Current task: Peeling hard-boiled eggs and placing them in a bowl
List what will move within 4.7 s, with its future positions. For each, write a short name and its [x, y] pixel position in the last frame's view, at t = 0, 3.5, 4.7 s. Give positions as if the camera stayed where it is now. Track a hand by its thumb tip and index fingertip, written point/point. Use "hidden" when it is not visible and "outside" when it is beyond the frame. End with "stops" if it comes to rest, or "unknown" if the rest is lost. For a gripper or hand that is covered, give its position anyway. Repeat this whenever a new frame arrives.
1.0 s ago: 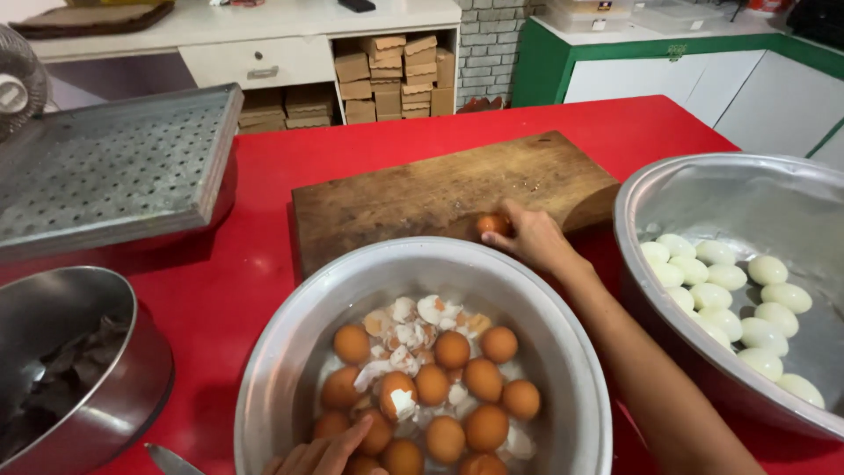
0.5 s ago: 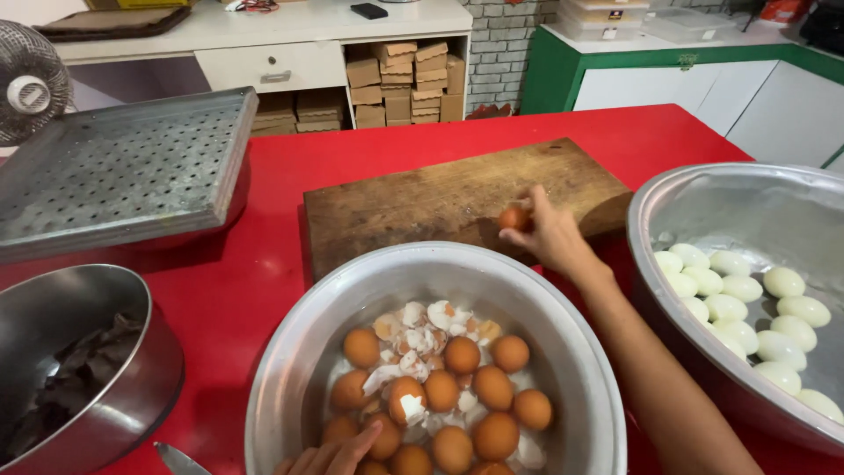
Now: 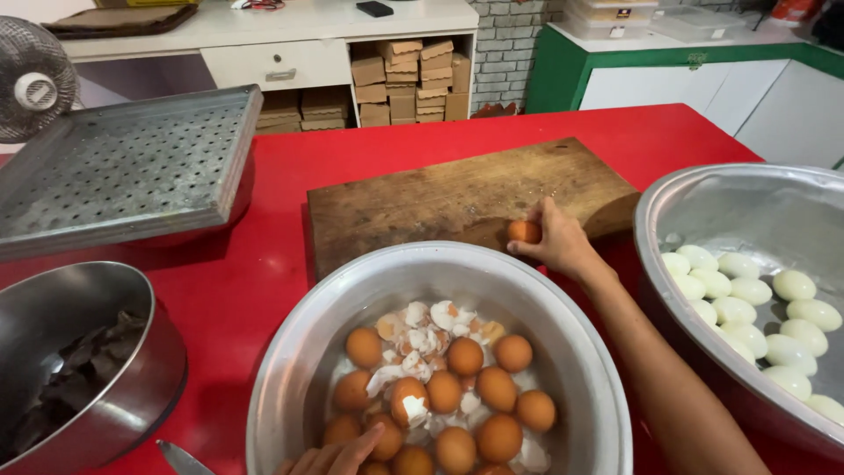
brown hard-boiled egg: [524, 232] [446, 269] [401, 281]
left hand: [373, 463]/[378, 422] [357, 425]/[371, 415] [414, 294]/[419, 269]
right hand: [511, 249]/[534, 220] [433, 305]/[436, 257] [413, 289]/[417, 274]

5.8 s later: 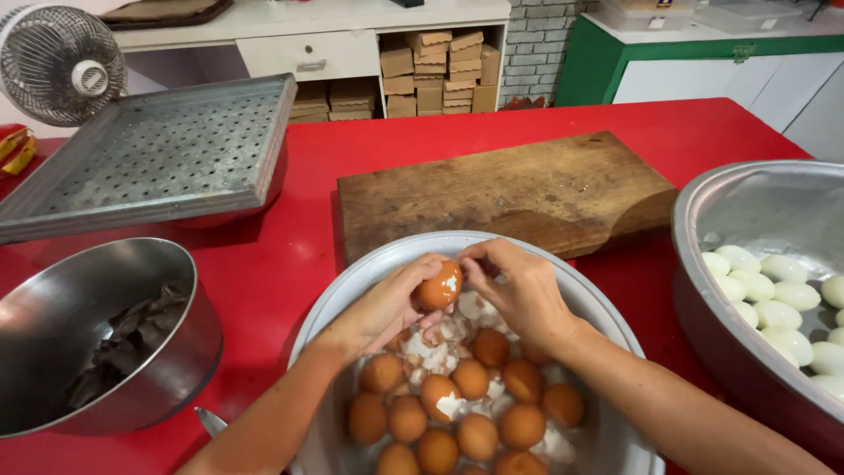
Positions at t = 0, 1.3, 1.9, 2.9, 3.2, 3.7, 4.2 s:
left hand: [441, 262]/[461, 266] [430, 266]/[440, 253] [445, 295]/[433, 251] [452, 291]/[442, 253] [453, 297]/[442, 262] [450, 287]/[443, 259] [427, 254]/[453, 249]
right hand: [465, 262]/[465, 258] [439, 276]/[443, 271] [450, 264]/[449, 257] [455, 264]/[451, 263] [459, 258]/[453, 265] [462, 262]/[457, 256] [453, 265]/[454, 254]

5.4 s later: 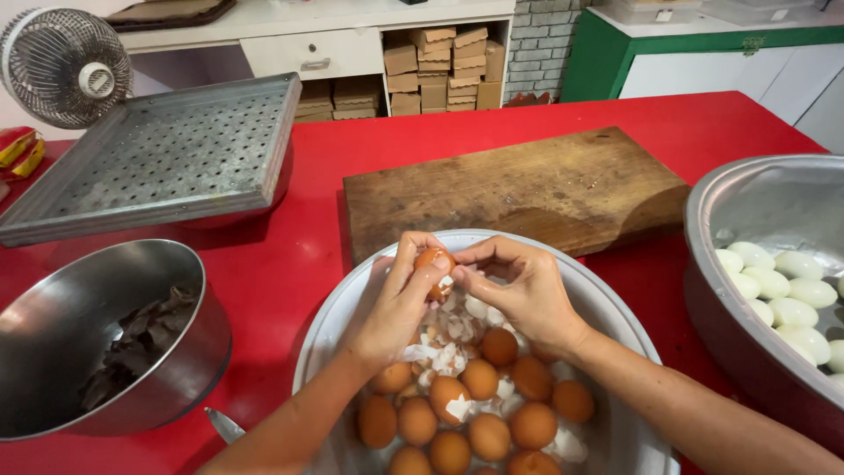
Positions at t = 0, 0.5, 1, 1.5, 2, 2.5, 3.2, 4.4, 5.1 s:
left hand: [439, 259]/[437, 250] [436, 255]/[436, 248] [437, 258]/[439, 253] [432, 254]/[433, 257] [432, 254]/[433, 263] [440, 259]/[441, 268] [431, 255]/[434, 260] [443, 256]/[462, 266] [444, 257]/[462, 258]
right hand: [451, 273]/[453, 261] [447, 270]/[450, 260] [456, 269]/[457, 265] [448, 273]/[449, 264] [449, 273]/[449, 261] [460, 267]/[462, 261] [440, 279]/[449, 266] [455, 273]/[455, 262] [467, 262]/[466, 258]

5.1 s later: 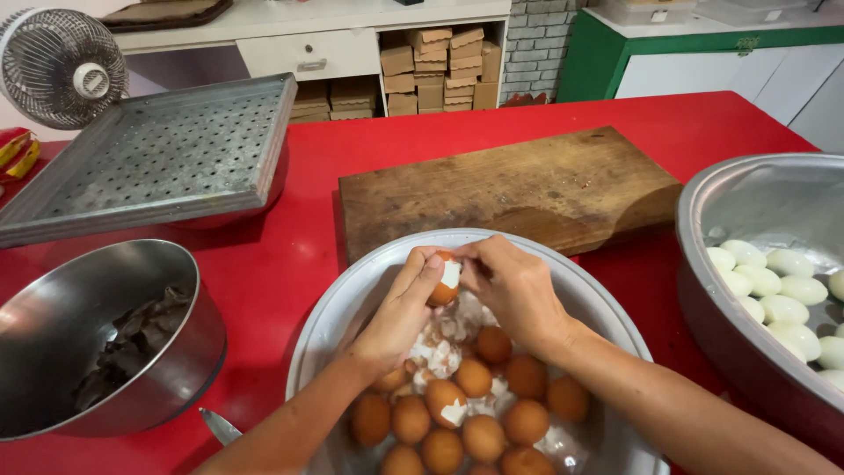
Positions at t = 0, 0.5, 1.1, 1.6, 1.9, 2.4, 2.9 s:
left hand: [439, 256]/[457, 257] [432, 251]/[443, 246] [436, 252]/[443, 255] [439, 257]/[447, 256] [434, 259]/[443, 259] [439, 253]/[440, 256] [433, 250]/[436, 265]
right hand: [462, 261]/[461, 257] [444, 269]/[446, 253] [450, 261]/[450, 249] [475, 246]/[464, 245] [454, 264]/[451, 256] [460, 260]/[450, 257] [454, 275]/[452, 262]

